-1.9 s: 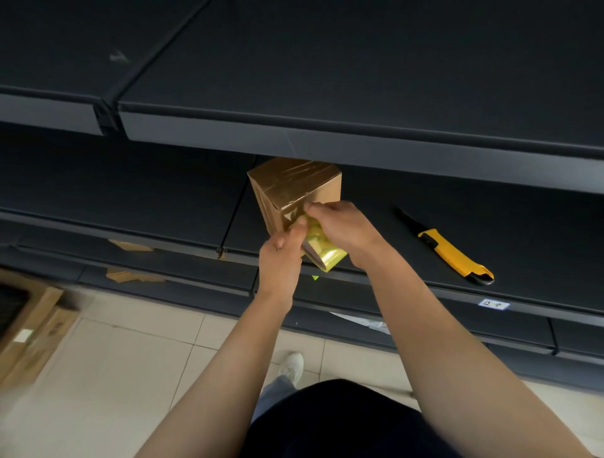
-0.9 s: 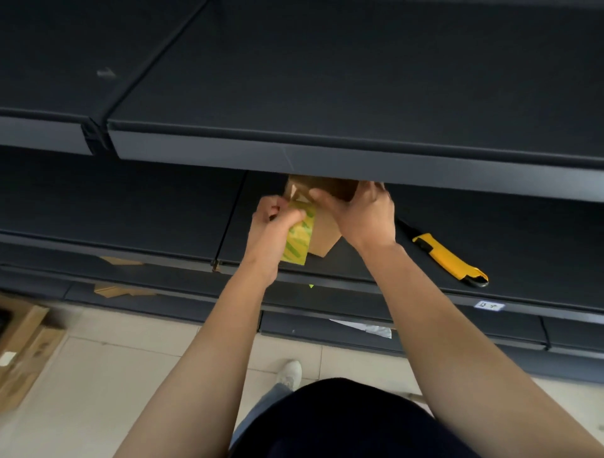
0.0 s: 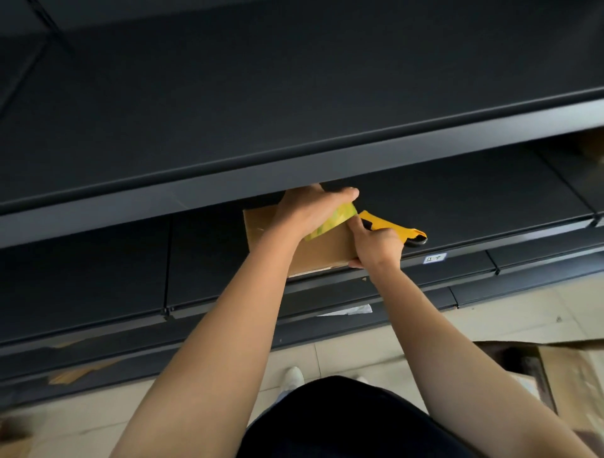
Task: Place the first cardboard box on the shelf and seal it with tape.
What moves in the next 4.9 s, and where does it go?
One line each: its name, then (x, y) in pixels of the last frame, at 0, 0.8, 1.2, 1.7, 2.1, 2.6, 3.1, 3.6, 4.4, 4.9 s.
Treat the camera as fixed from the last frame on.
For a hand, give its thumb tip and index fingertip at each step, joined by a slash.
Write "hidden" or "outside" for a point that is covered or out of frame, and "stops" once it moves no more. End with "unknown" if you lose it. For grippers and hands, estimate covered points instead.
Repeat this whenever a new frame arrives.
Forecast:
cardboard box with white shipping label: (302, 241) (281, 261) (281, 265) (281, 257) stops
yellow-green tape roll: (330, 217) (272, 221) (270, 227) (274, 225) (271, 226) (270, 224) (262, 219) (269, 230) (306, 220) (306, 212)
yellow and black utility knife: (389, 228) (389, 228) (389, 228) (388, 216) (352, 230) (326, 246) (373, 217) (349, 208) (343, 222) (343, 222)
left hand: (361, 184)/(332, 196) (282, 189)/(273, 207) (277, 192)/(268, 208) (276, 190)/(273, 216) (273, 189)/(266, 215) (269, 188)/(261, 213) (255, 187)/(251, 210) (265, 224)/(272, 248) (282, 226)/(276, 206) (281, 226)/(281, 216)
right hand: (350, 210)/(352, 238) (306, 199)/(316, 217) (316, 206)/(319, 221) (381, 223)/(387, 227) (356, 229)/(353, 239) (325, 252)/(330, 244) (371, 225)/(376, 229) (348, 206)/(362, 202) (314, 248)/(295, 223) (309, 245)/(294, 211)

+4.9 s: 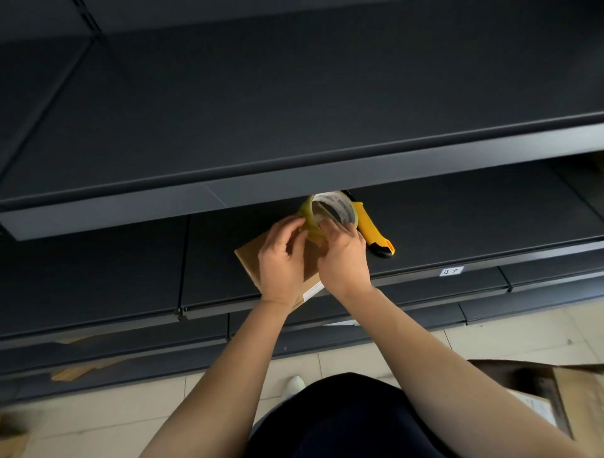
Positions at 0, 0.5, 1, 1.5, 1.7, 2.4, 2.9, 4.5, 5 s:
yellow-green tape roll: (328, 217) (326, 219) (330, 217) (334, 218) (339, 217) (339, 218) (340, 216) (438, 238) (438, 238)
left hand: (305, 230)/(303, 221) (293, 227)/(288, 212) (296, 227)/(299, 218) (299, 224)/(304, 221) (302, 224)/(305, 223) (314, 232)/(315, 231) (319, 230)/(322, 233) (276, 238)/(228, 249) (252, 232)/(254, 257)
right hand: (329, 251)/(316, 216) (326, 251)/(315, 219) (328, 248)/(319, 213) (332, 248)/(322, 215) (338, 249)/(326, 216) (334, 241)/(324, 211) (328, 218)/(328, 211) (305, 218)/(330, 222) (323, 211)/(333, 229)

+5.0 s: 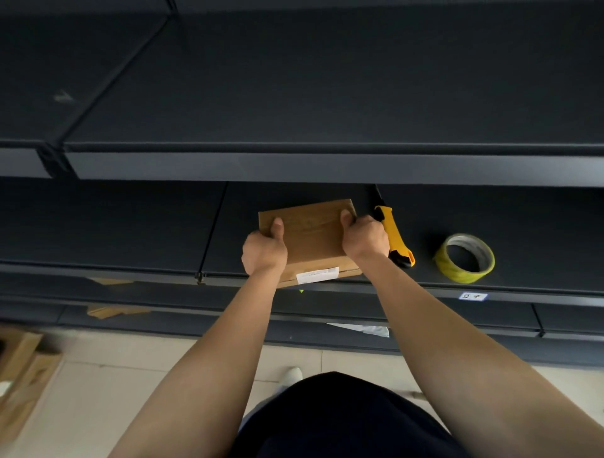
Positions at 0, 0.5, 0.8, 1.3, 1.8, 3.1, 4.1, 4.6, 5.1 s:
cardboard box with white shipping label: (310, 241) (317, 240) (302, 235) (309, 230) (306, 231) (193, 294) outside outside outside
left hand: (275, 215)/(273, 239) (274, 218)/(255, 228) (279, 220)/(259, 212) (283, 236)/(260, 208) (300, 227)/(275, 236) (178, 427)/(114, 373) outside outside outside
right hand: (347, 207)/(355, 228) (357, 208)/(358, 231) (354, 207)/(351, 231) (351, 211)/(362, 219) (356, 234)/(348, 224) (189, 421)/(238, 331) outside outside outside

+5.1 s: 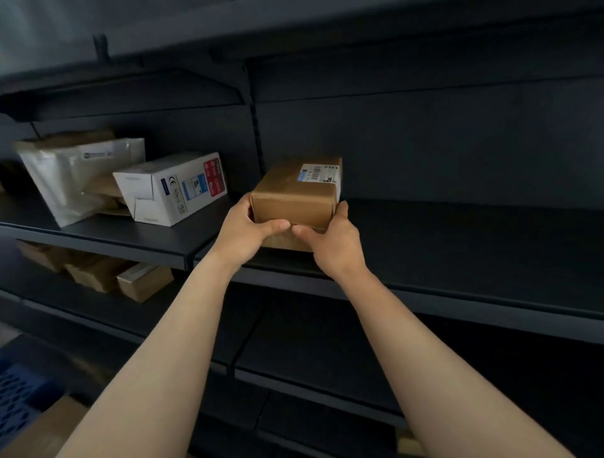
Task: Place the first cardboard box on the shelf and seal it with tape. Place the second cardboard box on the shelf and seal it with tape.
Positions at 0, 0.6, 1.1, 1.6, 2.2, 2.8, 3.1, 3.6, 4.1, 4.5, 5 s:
left hand: (290, 220)/(274, 192) (269, 213)/(242, 185) outside unknown
right hand: (294, 222)/(340, 195) (311, 231)/(343, 205) outside unknown

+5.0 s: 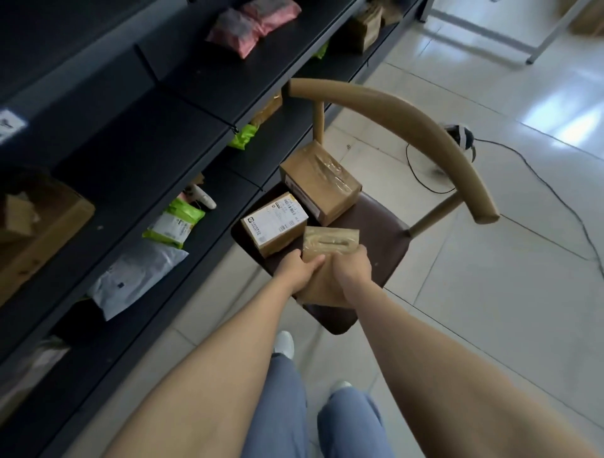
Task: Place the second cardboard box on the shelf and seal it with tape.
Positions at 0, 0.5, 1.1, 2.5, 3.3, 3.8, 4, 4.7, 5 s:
small plain cardboard box: (327, 265) (243, 211) outside outside outside outside outside outside outside
left hand: (324, 256)/(310, 258) (198, 167)/(179, 196) outside outside outside outside outside outside outside
right hand: (341, 253)/(349, 249) (244, 165)/(262, 137) outside outside outside outside outside outside outside

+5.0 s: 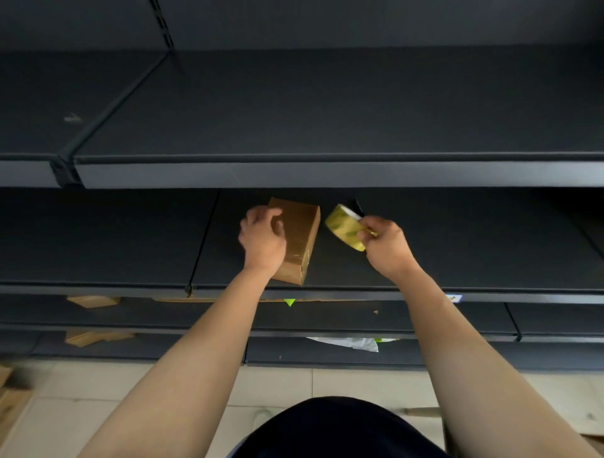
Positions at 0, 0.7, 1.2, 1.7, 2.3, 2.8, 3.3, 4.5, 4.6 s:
yellow-green tape roll: (349, 228) (323, 231) (324, 229) (318, 231) (333, 256) (334, 260) (331, 261) (322, 279) (321, 283)
left hand: (279, 220)/(281, 210) (297, 222)/(299, 213) (302, 225)/(304, 226) (297, 224)/(299, 228) (247, 230)/(247, 236) (244, 238)/(244, 242) (247, 251)/(242, 245) (300, 244)/(282, 272) (303, 258)/(290, 286)
right hand: (364, 231)/(356, 219) (327, 231)/(318, 230) (320, 225)/(314, 225) (302, 224)/(310, 222) (299, 233)/(328, 247) (297, 241)/(327, 240) (296, 243)/(320, 250) (307, 255)/(310, 267) (306, 255)/(305, 263)

